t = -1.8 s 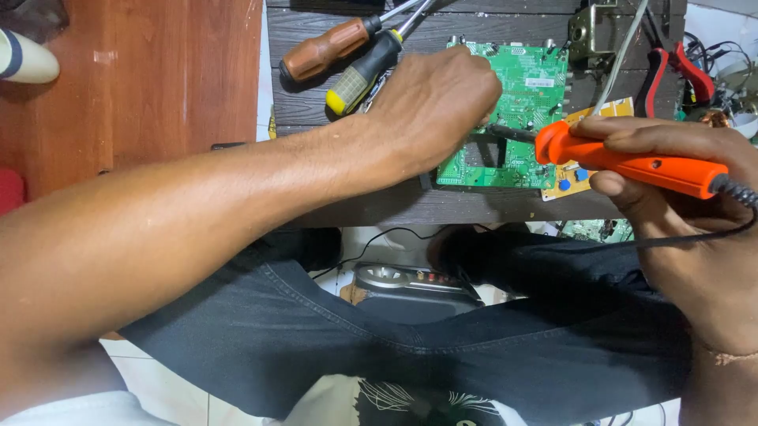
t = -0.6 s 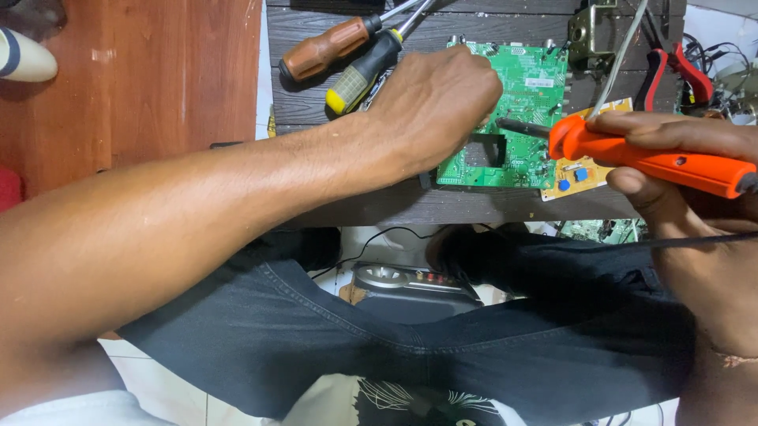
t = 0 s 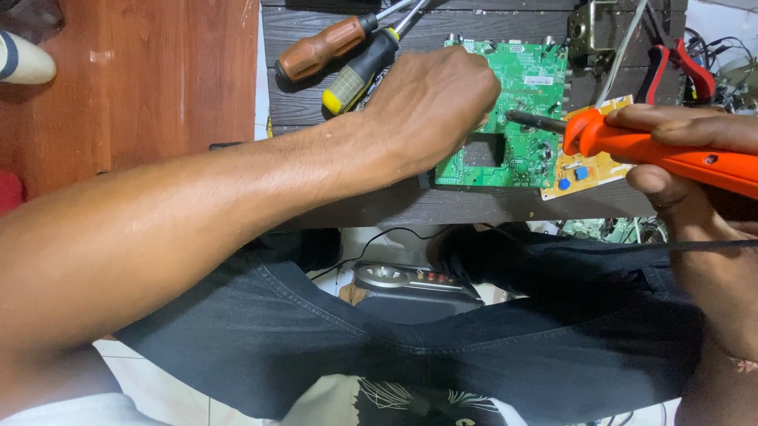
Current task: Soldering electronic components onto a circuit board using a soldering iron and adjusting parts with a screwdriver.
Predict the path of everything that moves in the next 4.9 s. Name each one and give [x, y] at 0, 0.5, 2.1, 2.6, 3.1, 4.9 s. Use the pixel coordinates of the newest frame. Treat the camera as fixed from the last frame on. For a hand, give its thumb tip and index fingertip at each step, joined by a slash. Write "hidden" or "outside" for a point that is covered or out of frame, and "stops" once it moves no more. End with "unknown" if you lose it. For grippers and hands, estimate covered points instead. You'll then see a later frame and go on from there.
orange soldering iron: [640, 147] [640, 146] [667, 142] [684, 129] [693, 122] hidden
left hand: [439, 102]/[445, 118] [436, 102]/[446, 121] [497, 51]/[480, 50] [395, 92]/[389, 91] [388, 87]/[401, 88] [320, 96]/[340, 106]
right hand: [642, 153]/[654, 123] [641, 149]/[651, 125] [679, 152]/[677, 123] unknown

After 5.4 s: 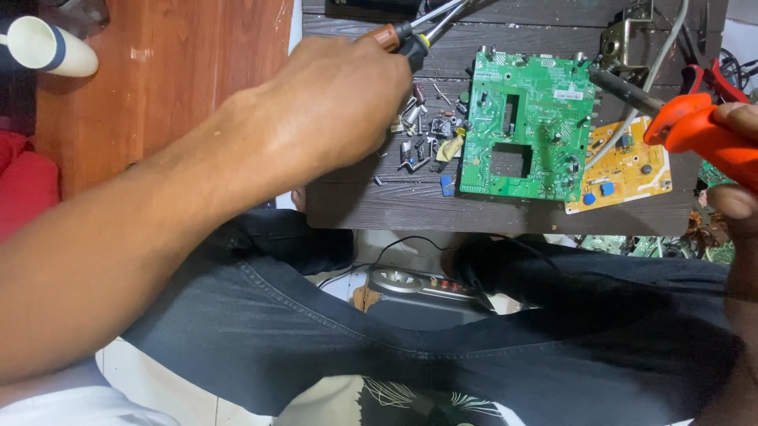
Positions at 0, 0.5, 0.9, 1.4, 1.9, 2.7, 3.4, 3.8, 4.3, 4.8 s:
orange soldering iron: [718, 140] [719, 138] [721, 147] [657, 180] [610, 191] [585, 191] [580, 190] [579, 190] [584, 190] [605, 184]
left hand: [359, 96]/[381, 95] [374, 91]/[388, 109] [378, 96]/[396, 112] [437, 102]/[445, 103] [453, 110]/[463, 118] [437, 119]/[468, 108] [455, 106]/[466, 109] [462, 105]/[466, 110] [473, 107]/[471, 113] [474, 102]/[476, 108]
right hand: [720, 180]/[734, 101] [720, 171]/[729, 110] [742, 175]/[750, 133] [677, 235]/[674, 192] [612, 228]/[609, 193] [587, 213]/[573, 201] [588, 208]/[572, 208] [584, 212]/[573, 206] [583, 213]/[574, 205] [628, 214]/[608, 189]

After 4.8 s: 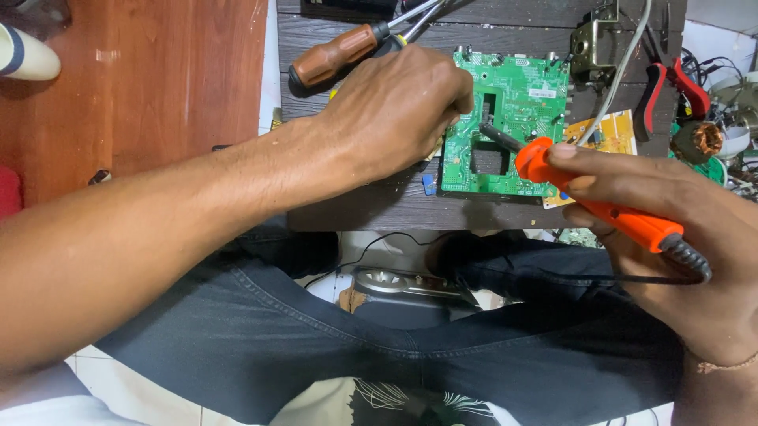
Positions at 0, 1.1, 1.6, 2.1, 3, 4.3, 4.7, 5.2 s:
orange soldering iron: [577, 186] [557, 189] [565, 187] [558, 187] [649, 142] [565, 176] stops
left hand: [449, 106]/[452, 111] [449, 112]/[447, 117] [450, 113]/[447, 117] [448, 109]/[440, 122] [471, 116]/[468, 121] [458, 109]/[455, 112] [459, 112]/[452, 114] [457, 110]/[449, 116]
right hand: [599, 214]/[579, 191] [553, 210]/[553, 198] [580, 201]/[563, 190] [560, 201]/[558, 194] [683, 157]/[693, 123] [558, 191]/[570, 178] stops

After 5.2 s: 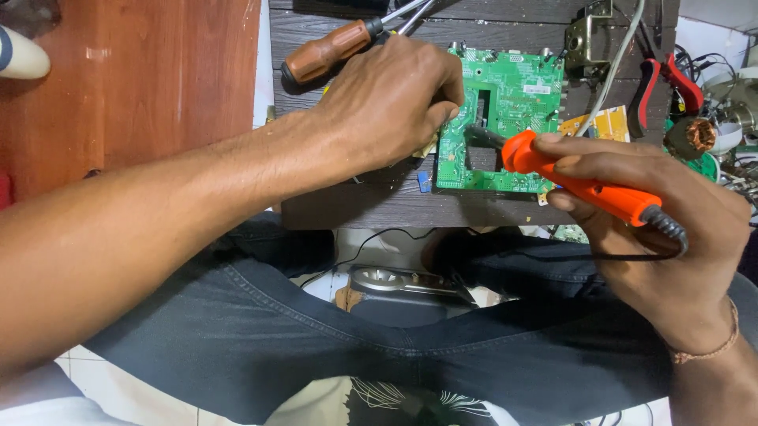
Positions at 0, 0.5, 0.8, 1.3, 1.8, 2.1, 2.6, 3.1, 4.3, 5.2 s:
orange soldering iron: [563, 173] [563, 174] [561, 175] [562, 175] [655, 153] [665, 157] [667, 162] [664, 161] [634, 187] [577, 190]
left hand: [453, 106]/[445, 112] [455, 107]/[444, 113] [456, 108]/[444, 113] [453, 109]/[444, 115] [455, 119]/[450, 119] [463, 124]/[454, 123] [454, 116]/[449, 120] [457, 111]/[444, 116] [459, 110]/[443, 116] [446, 135]/[441, 142]
right hand: [554, 191]/[567, 172] [569, 188]/[571, 170] [552, 194]/[567, 171] [553, 194]/[568, 172] [673, 180]/[690, 146] [692, 184]/[711, 162] [691, 186]/[719, 163] [689, 187]/[716, 162] [645, 205]/[639, 165] [568, 208]/[581, 183]

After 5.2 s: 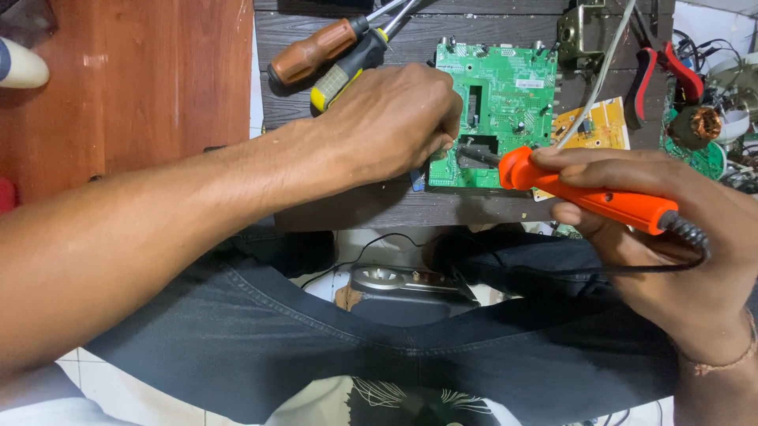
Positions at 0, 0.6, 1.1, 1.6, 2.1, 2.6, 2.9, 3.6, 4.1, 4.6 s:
orange soldering iron: [566, 187] [558, 185] [556, 184] [558, 186] [565, 183] [562, 183] [567, 182] [562, 184] [561, 184] [607, 169]
left hand: [437, 133]/[433, 140] [429, 130]/[430, 143] [434, 131]/[431, 145] [434, 130]/[429, 146] [434, 126]/[426, 145] [436, 131]/[430, 149] [449, 138]/[440, 145] stops
right hand: [557, 206]/[570, 180] [549, 203]/[562, 180] [550, 201]/[559, 177] [552, 205]/[561, 181] [560, 198]/[570, 176] [558, 197]/[567, 178] [568, 196]/[574, 175] [559, 200]/[568, 176] [562, 202]/[567, 176] [617, 174]/[619, 155]

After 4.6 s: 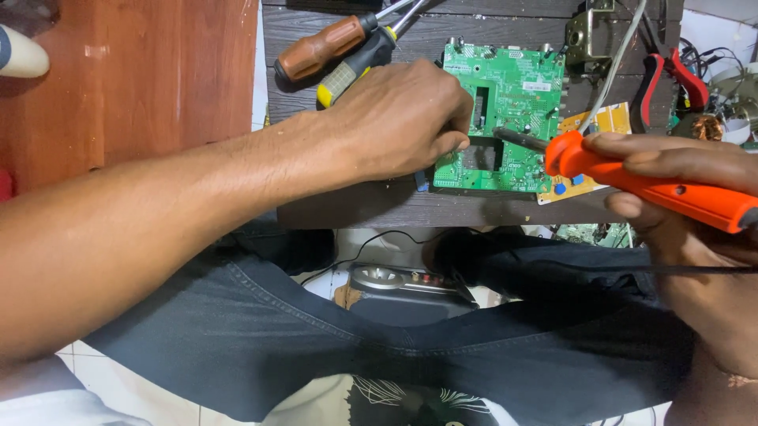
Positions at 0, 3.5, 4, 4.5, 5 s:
orange soldering iron: [618, 174] hidden hidden [722, 153] [720, 159]
left hand: [463, 140]/[448, 139] [363, 107]/[371, 120] [374, 112]/[382, 121] [371, 138]/[380, 150] [387, 154]/[389, 168]

